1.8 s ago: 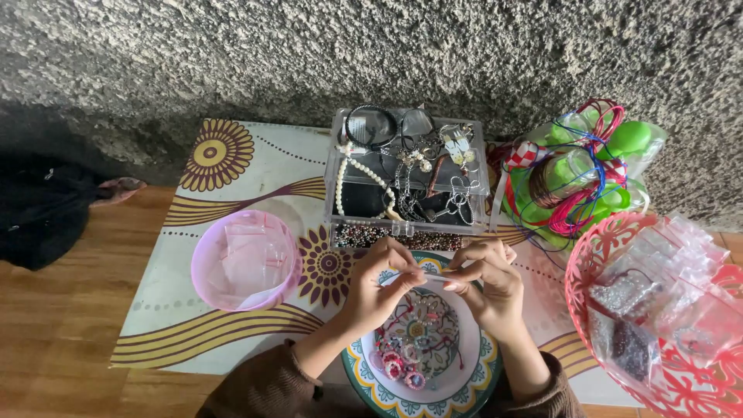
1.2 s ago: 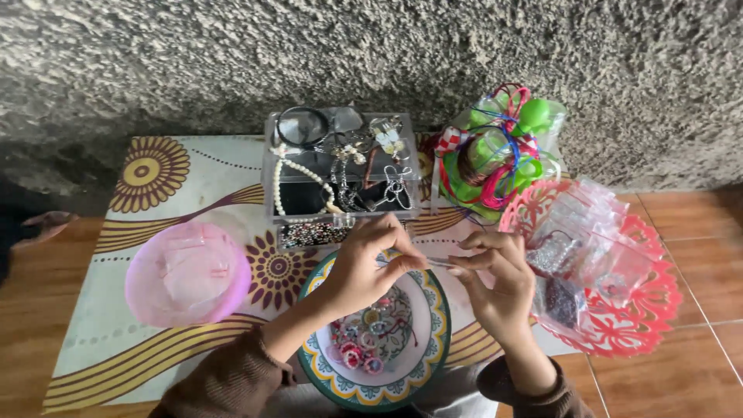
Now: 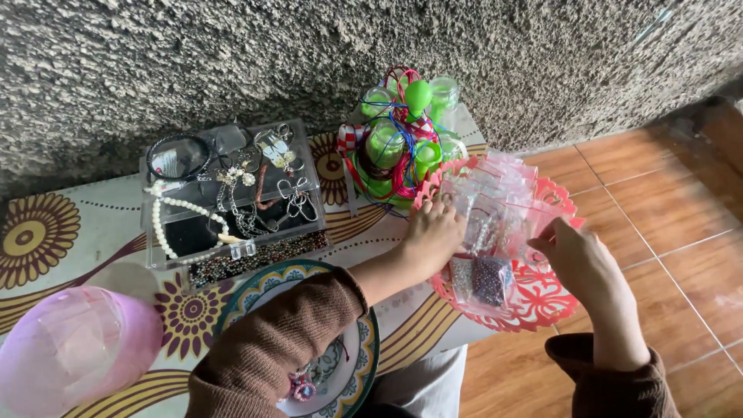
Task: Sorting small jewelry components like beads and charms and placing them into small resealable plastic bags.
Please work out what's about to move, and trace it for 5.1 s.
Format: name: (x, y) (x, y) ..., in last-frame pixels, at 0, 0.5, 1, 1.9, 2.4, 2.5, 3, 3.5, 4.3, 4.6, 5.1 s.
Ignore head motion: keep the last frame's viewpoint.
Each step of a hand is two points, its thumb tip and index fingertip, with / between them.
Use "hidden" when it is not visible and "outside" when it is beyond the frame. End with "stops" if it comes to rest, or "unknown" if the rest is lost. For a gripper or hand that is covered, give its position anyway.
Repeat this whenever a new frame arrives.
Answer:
small clear zip bag: (528, 223) (512, 225) (490, 266) hidden hidden hidden hidden hidden hidden hidden hidden
small clear zip bag: hidden hidden hidden (49, 353) (17, 368) (19, 364) (121, 326) (186, 265) (218, 296) (183, 298) (219, 341)
beaded bracelet with red cord: hidden hidden hidden hidden hidden hidden hidden hidden hidden (222, 365) (201, 315)
left hand: (458, 215)/(454, 221) (456, 233)/(454, 228) (253, 342)/(234, 325) (24, 374)/outside (64, 360)/outside (78, 357)/outside (171, 316)/(82, 311) (218, 268)/(174, 236) (251, 300)/(210, 263) (212, 317)/(186, 264) (187, 353)/(266, 307)
right hand: (533, 246)/(545, 246) (506, 250)/(517, 232) (294, 356)/(274, 300) (87, 321)/(85, 309) (54, 345)/(51, 340) (50, 355)/(50, 349) (138, 341)/(158, 331) (248, 328)/(250, 326) (271, 360)/(248, 350) (234, 393)/(206, 390) (223, 312)/(198, 294)

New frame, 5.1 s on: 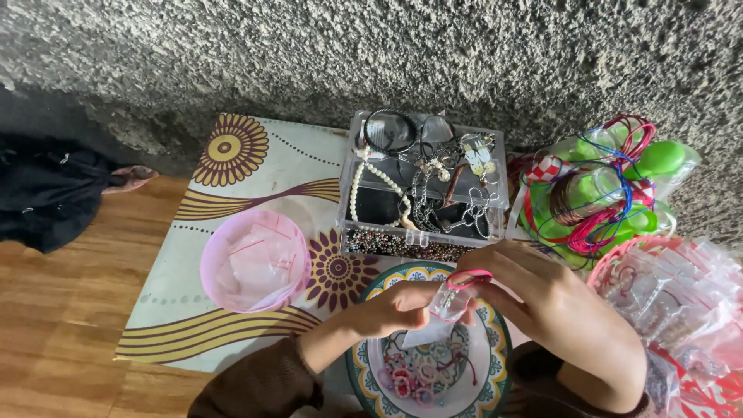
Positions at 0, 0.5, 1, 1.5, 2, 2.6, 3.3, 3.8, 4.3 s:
small clear zip bag: (437, 316) (429, 308) (417, 289) (416, 293) (422, 295) (419, 294) (415, 295) (415, 300) (414, 305)
beaded bracelet with red cord: (455, 290) (451, 280) (437, 259) (421, 287) (428, 286) (423, 290) (420, 292) (418, 297) (416, 303)
left hand: (424, 318)/(473, 300) (417, 290)/(468, 291) (407, 248)/(452, 287) (414, 250)/(444, 303) (419, 256)/(451, 302) (415, 255)/(458, 292) (415, 258)/(457, 290) (413, 262)/(453, 295) (412, 260)/(455, 304)
right hand: (476, 296)/(462, 270) (471, 285)/(456, 262) (442, 253)/(443, 246) (456, 277)/(448, 285) (489, 280)/(444, 259) (445, 279)/(430, 259) (450, 285)/(434, 270) (463, 289)/(428, 274) (439, 298)/(439, 264)

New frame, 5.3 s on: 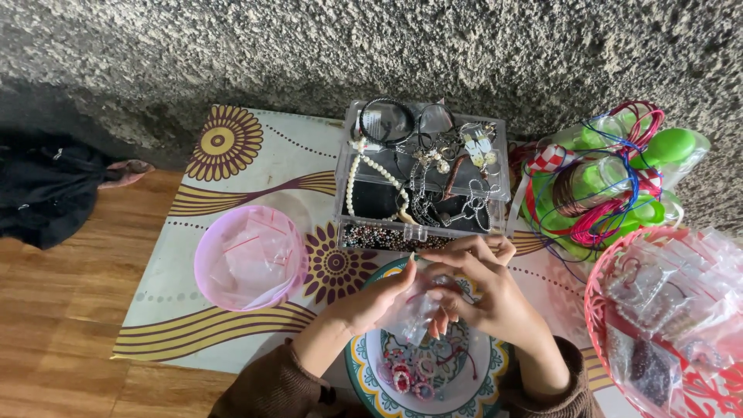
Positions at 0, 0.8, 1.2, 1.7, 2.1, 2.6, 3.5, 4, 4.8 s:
small clear zip bag: (416, 309) (425, 279) (424, 269) (431, 264) (433, 263) (429, 276) (488, 345) outside (726, 330)
beaded bracelet with red cord: (418, 308) (423, 288) (424, 280) (425, 283) (426, 285) (428, 289) (615, 354) (742, 398) (726, 324)
left hand: (410, 259)/(463, 290) (426, 271)/(436, 263) (423, 266)/(427, 265) (418, 256)/(420, 255) (418, 258)/(418, 259) (433, 268)/(430, 271) (483, 341)/(467, 335) outside (660, 332)/(716, 286)
right hand: (432, 300)/(424, 258) (442, 271)/(442, 255) (438, 272)/(447, 265) (449, 260)/(452, 259) (447, 261)/(450, 262) (436, 267)/(438, 270) (500, 339)/(512, 335) outside outside

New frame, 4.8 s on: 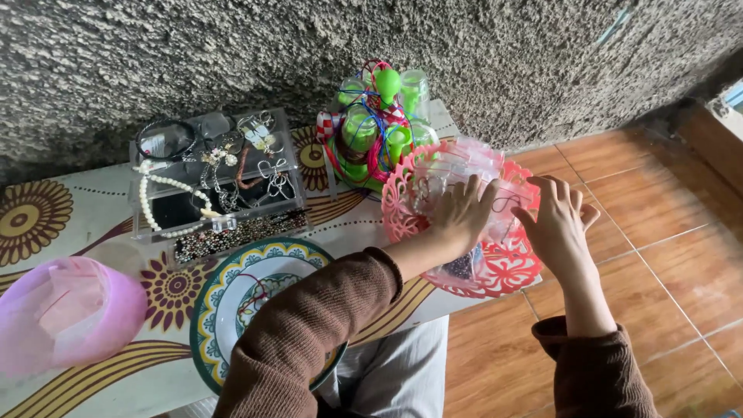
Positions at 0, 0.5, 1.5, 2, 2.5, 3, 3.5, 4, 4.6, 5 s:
small clear zip bag: hidden hidden (47, 312) outside (161, 280) (204, 235) (184, 271) (191, 271) (199, 276) (200, 276)
beaded bracelet with pink cord: hidden hidden hidden hidden hidden (275, 303) (259, 296) (242, 299) (258, 277) (262, 290)
left hand: (481, 234)/(493, 181) (328, 258)/(330, 233) (11, 339)/(14, 327) outside (198, 281)/(112, 246) (228, 240)/(206, 204) (150, 267)/(215, 229) (158, 263)/(212, 231) (176, 252)/(224, 235) (171, 262)/(231, 236)
right hand: (515, 210)/(533, 177) (362, 268)/(369, 219) (81, 309)/(65, 299) (14, 287)/(21, 286) (179, 274)/(180, 269) (279, 310)/(268, 288) (258, 308)/(249, 301) (241, 291)/(242, 295) (262, 283)/(251, 281) (264, 290)/(243, 301)

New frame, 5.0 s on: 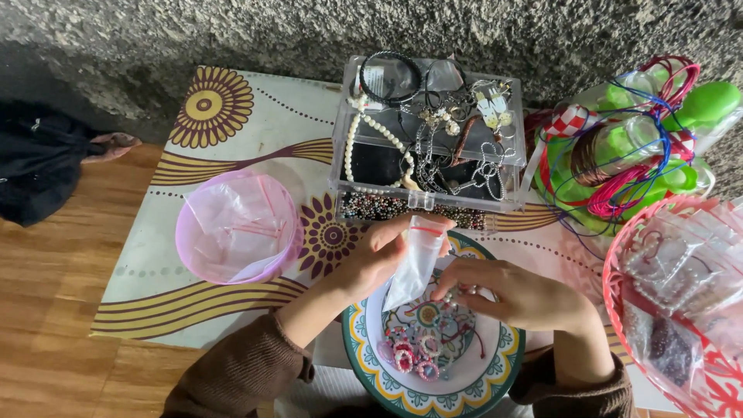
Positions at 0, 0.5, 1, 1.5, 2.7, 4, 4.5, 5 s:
beaded bracelet with pink cord: (461, 295) (459, 307) (442, 285) (440, 286) (441, 273) (452, 298) stops
left hand: (401, 238)/(449, 223) (408, 247)/(454, 228) (384, 245)/(436, 223) (385, 240)/(439, 223) (395, 245)/(426, 214) (403, 254)/(446, 235) (396, 239)/(439, 227) (398, 242)/(442, 229)
right hand: (461, 296)/(435, 298) (468, 305)/(441, 287) (462, 285)/(443, 264) (461, 282)/(440, 267) (444, 269)/(436, 254) (475, 256)/(470, 239) (421, 333)/(415, 310) (412, 330)/(410, 321)

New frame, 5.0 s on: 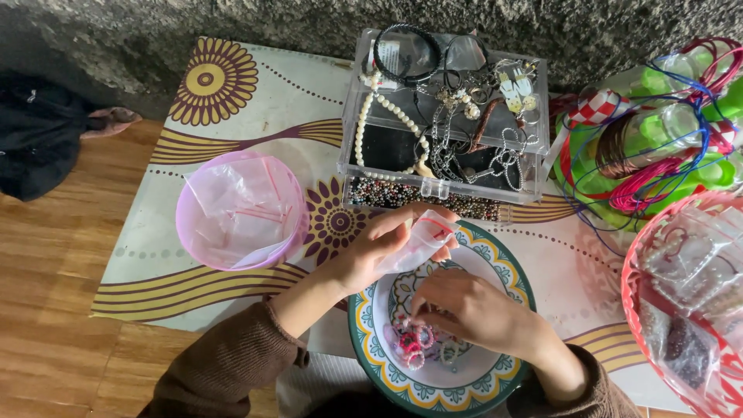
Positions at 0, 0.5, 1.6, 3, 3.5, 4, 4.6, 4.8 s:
small clear zip bag: (418, 243) (415, 242) (434, 261) (426, 271) (423, 289) (423, 273) (419, 287) (412, 301)
small beaded ring: hidden (412, 317) (504, 257) (429, 278) (414, 298) (408, 284) (401, 296) (394, 304)
left hand: (406, 232)/(453, 218) (401, 230)/(449, 216) (434, 249)/(468, 256) (435, 243)/(437, 286) (446, 267)/(424, 300) (437, 235)/(416, 273) (441, 261)/(442, 292) (440, 282)/(426, 309)
right hand: (417, 322)/(415, 313) (423, 319)/(407, 312) (506, 259)/(525, 255) (436, 278)/(440, 261) (425, 313)/(424, 291) (430, 291)/(437, 263) (437, 303)/(430, 288) (428, 334)/(425, 315)

